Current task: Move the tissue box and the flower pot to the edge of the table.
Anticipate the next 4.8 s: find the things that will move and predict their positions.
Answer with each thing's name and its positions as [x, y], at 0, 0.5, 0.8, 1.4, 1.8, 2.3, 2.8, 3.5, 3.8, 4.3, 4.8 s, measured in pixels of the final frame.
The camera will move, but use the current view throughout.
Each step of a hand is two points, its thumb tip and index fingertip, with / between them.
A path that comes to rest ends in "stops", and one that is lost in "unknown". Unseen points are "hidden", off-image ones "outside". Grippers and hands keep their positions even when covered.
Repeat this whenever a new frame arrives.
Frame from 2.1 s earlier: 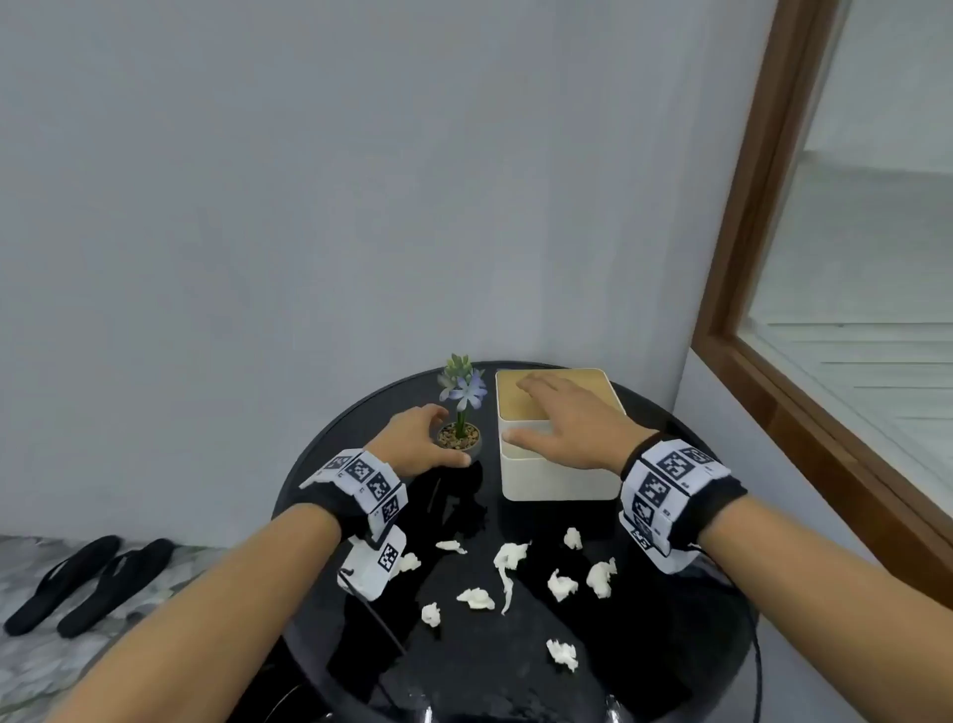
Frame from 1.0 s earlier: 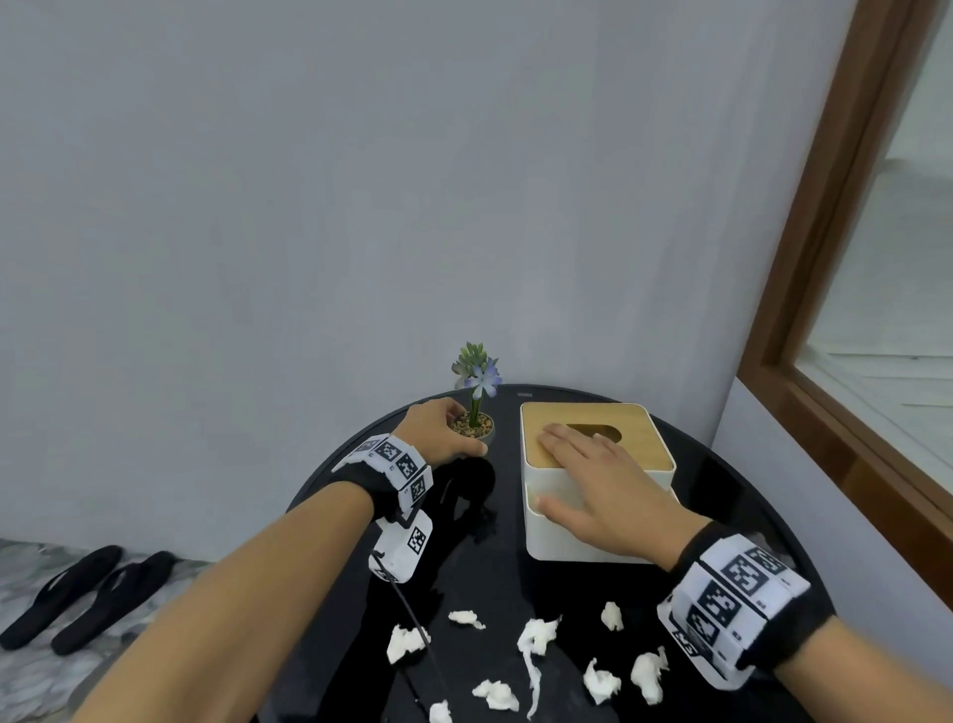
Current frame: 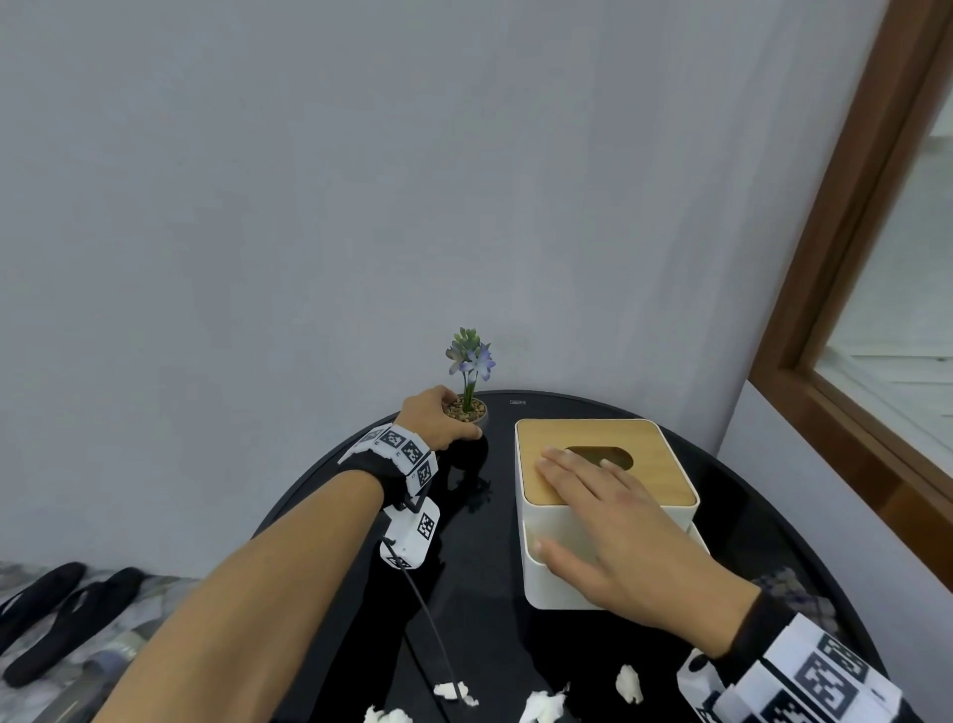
white tissue box with wooden lid: [605, 508] [605, 508] [605, 508] [605, 508] [605, 508] [601, 510] [598, 489] [572, 419] [570, 411] stops
left hand: [482, 432]/[457, 401] [482, 429]/[455, 398] [480, 430]/[448, 399] [485, 455]/[459, 413] [554, 525]/[507, 462] [586, 580]/[552, 490] [580, 550]/[551, 476] [553, 450]/[534, 407] [549, 442]/[529, 400] [545, 440]/[529, 399] [543, 457]/[506, 411]
right hand: [536, 542]/[532, 456] [538, 543]/[531, 454] [539, 544]/[531, 457] [557, 528]/[560, 446] [636, 577]/[645, 486] [646, 583]/[682, 478] [636, 553]/[663, 475] [601, 451]/[624, 404] [596, 442]/[620, 390] [599, 442]/[616, 404] [625, 467]/[639, 422]

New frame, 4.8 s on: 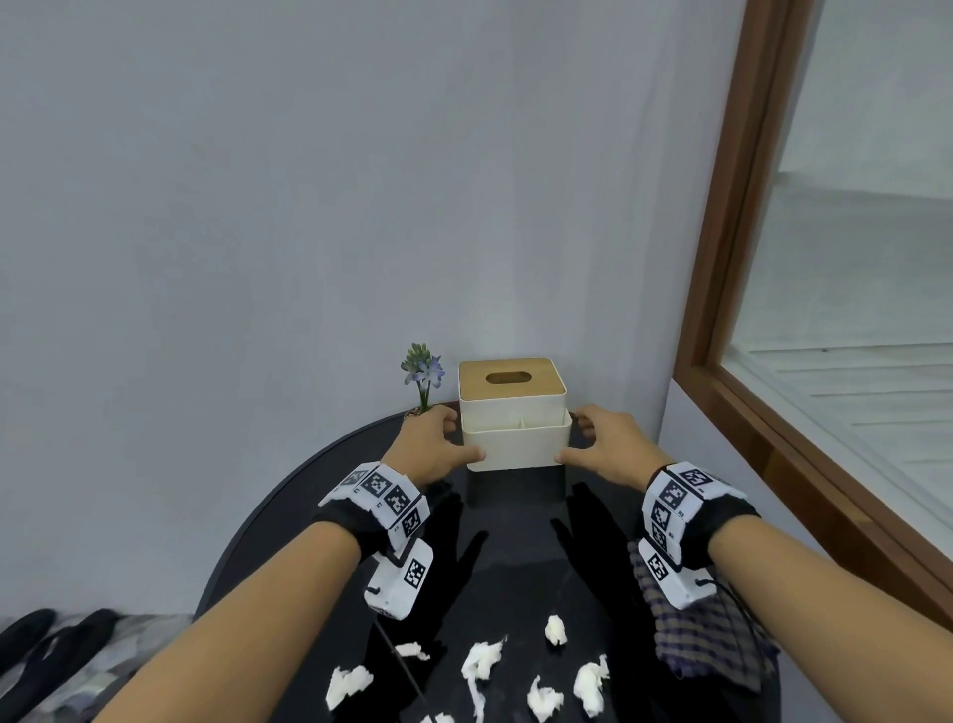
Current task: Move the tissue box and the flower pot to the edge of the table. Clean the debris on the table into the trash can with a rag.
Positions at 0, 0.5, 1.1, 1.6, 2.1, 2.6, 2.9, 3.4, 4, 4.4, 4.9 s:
gray checkered rag: [706, 629] [706, 629] [706, 629] [672, 601] [656, 585] [642, 617] [601, 646] [503, 702] [584, 670] [543, 709] [428, 678]
long white paper scrap: [479, 663] [479, 663] [479, 663] [479, 663] [479, 663] [479, 663] [479, 663] [470, 680] [460, 708] [460, 708] hidden
crumpled white paper scrap: [591, 684] [591, 684] [591, 684] [591, 684] [591, 684] [591, 684] [591, 684] [591, 684] [591, 684] [515, 699] hidden
left hand: [485, 452]/[455, 416] [491, 504]/[460, 448] outside/[460, 634] outside outside outside outside outside outside outside outside
right hand: [555, 455]/[569, 418] [548, 506]/[567, 442] [635, 645]/[649, 566] [662, 610]/[683, 564] [639, 610]/[669, 565] [658, 643]/[649, 592] [618, 664]/[601, 612] [523, 718]/[502, 674] [615, 686]/[599, 687] outside/[555, 715] outside/[438, 689]

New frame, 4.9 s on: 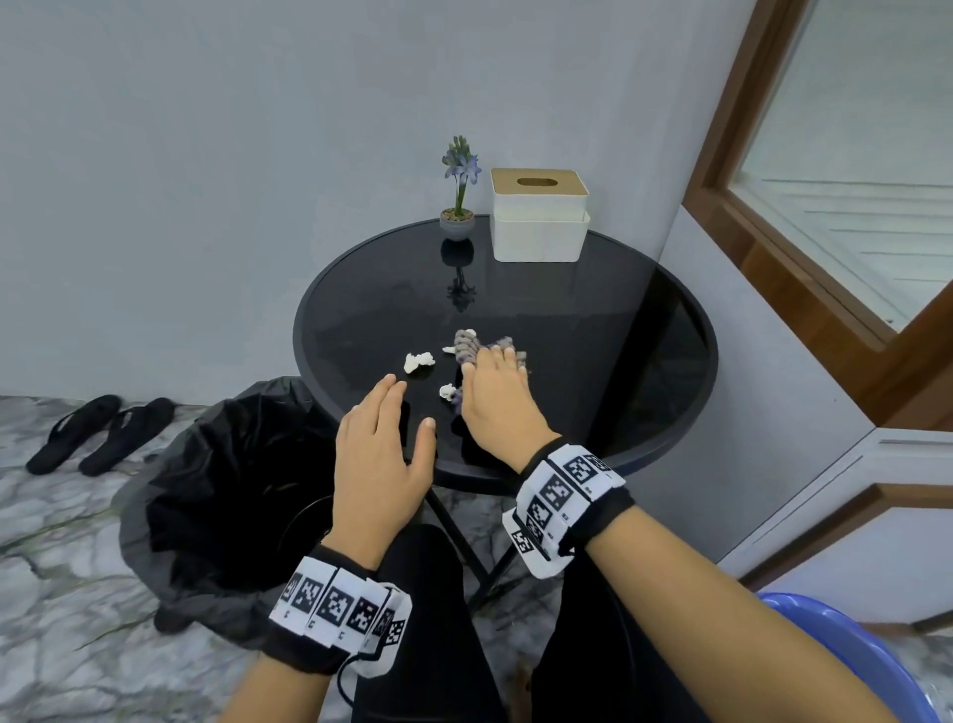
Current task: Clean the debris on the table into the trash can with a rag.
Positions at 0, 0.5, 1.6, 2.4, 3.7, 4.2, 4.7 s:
gray checkered rag: [479, 350] [509, 302] [487, 350] [358, 331] [308, 328] [308, 306] [362, 352]
crumpled white paper scrap: [541, 419] [541, 419] [541, 419] [349, 398] stops
left hand: [427, 425]/[401, 388] [423, 427]/[395, 388] [396, 399]/[377, 370] [304, 388]/[286, 361] [310, 393]/[292, 364] [306, 392]/[295, 365] [308, 384]/[297, 360]
right hand: [473, 381]/[480, 372] [533, 297]/[528, 318] [481, 380]/[497, 345] [361, 384]/[376, 338] [332, 335]/[336, 340] [333, 293]/[338, 301] [375, 368]/[391, 369]

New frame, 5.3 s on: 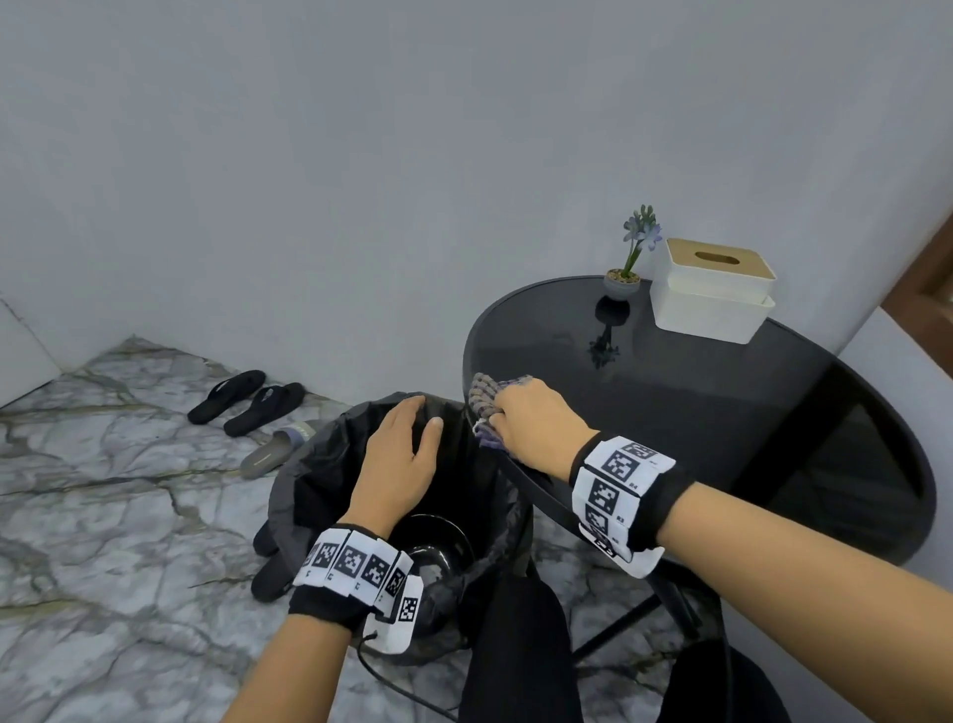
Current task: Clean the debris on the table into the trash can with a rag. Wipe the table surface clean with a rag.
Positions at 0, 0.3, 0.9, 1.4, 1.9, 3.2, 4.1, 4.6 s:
gray checkered rag: [485, 402] [479, 392] [508, 381] [527, 379] [509, 396] [616, 379] [812, 420] [881, 436]
left hand: [435, 419]/[421, 394] [432, 407]/[419, 383] [477, 402]/[464, 379] [486, 406]/[481, 383] [471, 392]/[468, 369] [493, 400]/[477, 369] [572, 413]/[556, 380] [577, 423]/[560, 390]
right hand: [500, 412]/[507, 421] [490, 382]/[502, 402] [512, 407]/[519, 393] [516, 398]/[536, 371] [513, 428]/[500, 393] [597, 398]/[606, 374] [788, 434]/[801, 408] [860, 454]/[873, 427]

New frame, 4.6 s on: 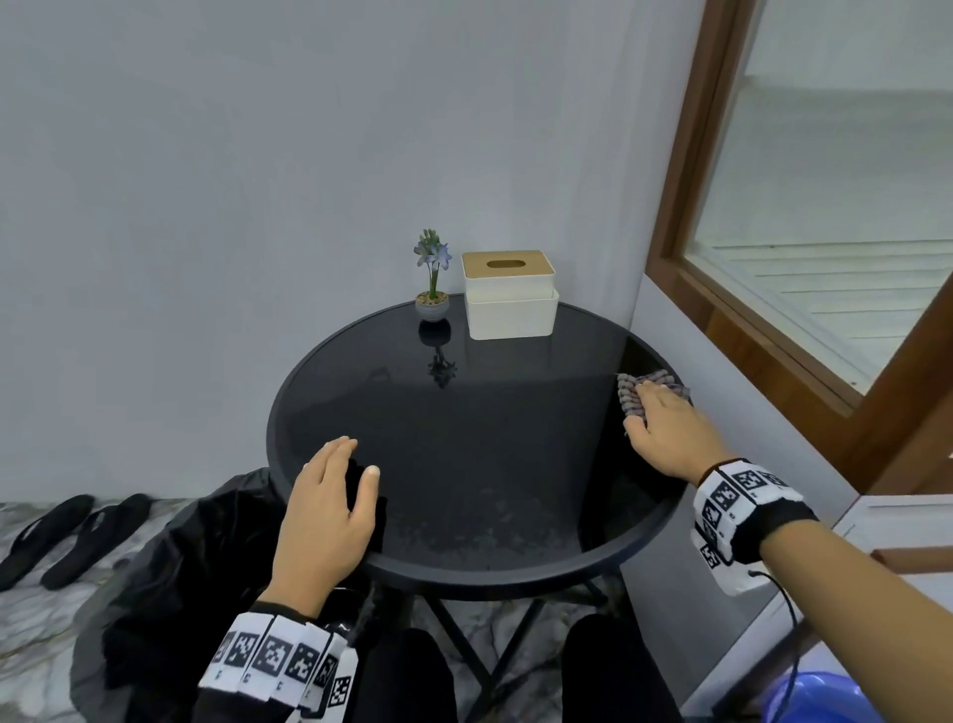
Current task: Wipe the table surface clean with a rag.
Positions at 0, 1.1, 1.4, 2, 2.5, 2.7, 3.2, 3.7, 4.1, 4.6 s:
gray checkered rag: [643, 392] [589, 486] [496, 512] [468, 523] [557, 486] [481, 506] [346, 493] [304, 478] [307, 496] [507, 472]
left hand: [372, 471]/[356, 440] [394, 476]/[370, 446] [391, 476]/[369, 446] [373, 465]/[360, 443] [369, 468]/[358, 442] [366, 467]/[357, 442] [301, 471]/[288, 449] [280, 469]/[268, 443] [282, 470]/[270, 444] [352, 472]/[333, 437]
right hand: [630, 414]/[640, 385] [585, 511]/[577, 452] [489, 541]/[489, 476] [477, 555]/[462, 494] [548, 516]/[547, 460] [480, 541]/[474, 478] [350, 533]/[354, 473] [310, 512]/[324, 458] [323, 534]/[326, 475] [505, 509]/[507, 453]

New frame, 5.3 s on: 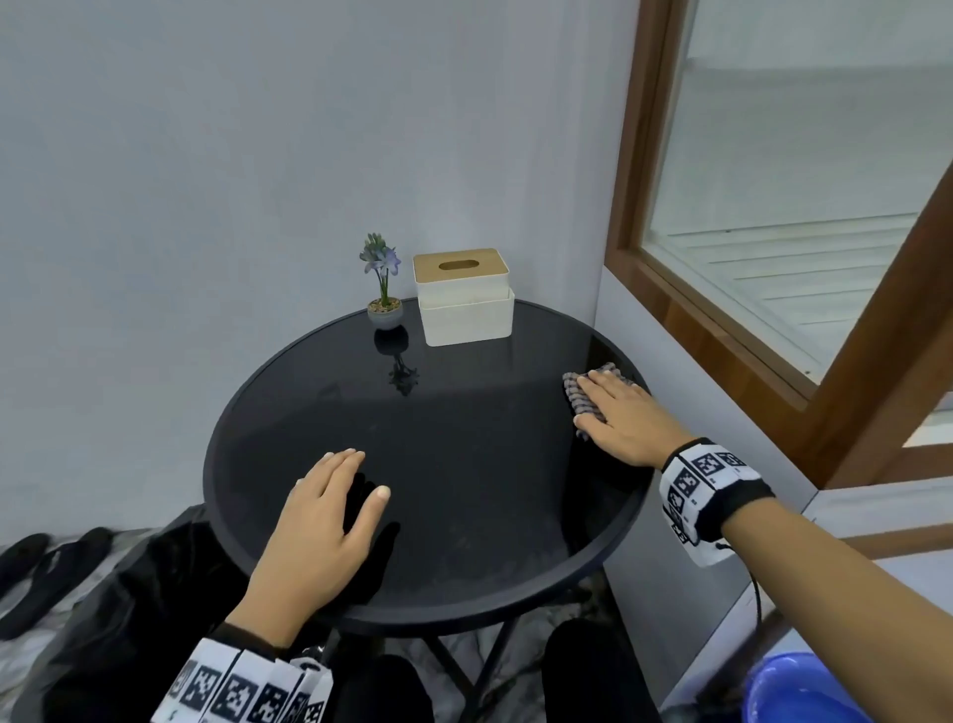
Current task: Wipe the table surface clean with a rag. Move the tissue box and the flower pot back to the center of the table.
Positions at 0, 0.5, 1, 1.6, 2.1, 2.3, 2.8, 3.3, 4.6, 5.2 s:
white tissue box with wooden lid: [465, 297] [465, 297] [465, 297] [465, 297] [465, 297] [465, 297] [465, 297] [465, 296] [471, 352] [472, 350]
gray checkered rag: [588, 391] [588, 378] [587, 378] [585, 371] [585, 392] stops
left hand: [381, 493]/[362, 453] [388, 484]/[369, 441] [382, 472]/[363, 431] [372, 449]/[350, 410] [354, 410]/[329, 374] [375, 373]/[347, 335] [434, 323]/[409, 311] [446, 317]/[430, 307] [442, 383]/[422, 366] [441, 377]/[420, 355]
right hand: [580, 412]/[582, 375] [575, 401]/[579, 364] [582, 395]/[590, 368] [558, 390]/[565, 364] [530, 375]/[536, 342] [512, 360]/[526, 326] [493, 313]/[506, 295] [494, 311]/[498, 300] [510, 376]/[519, 352] [514, 375]/[523, 350]

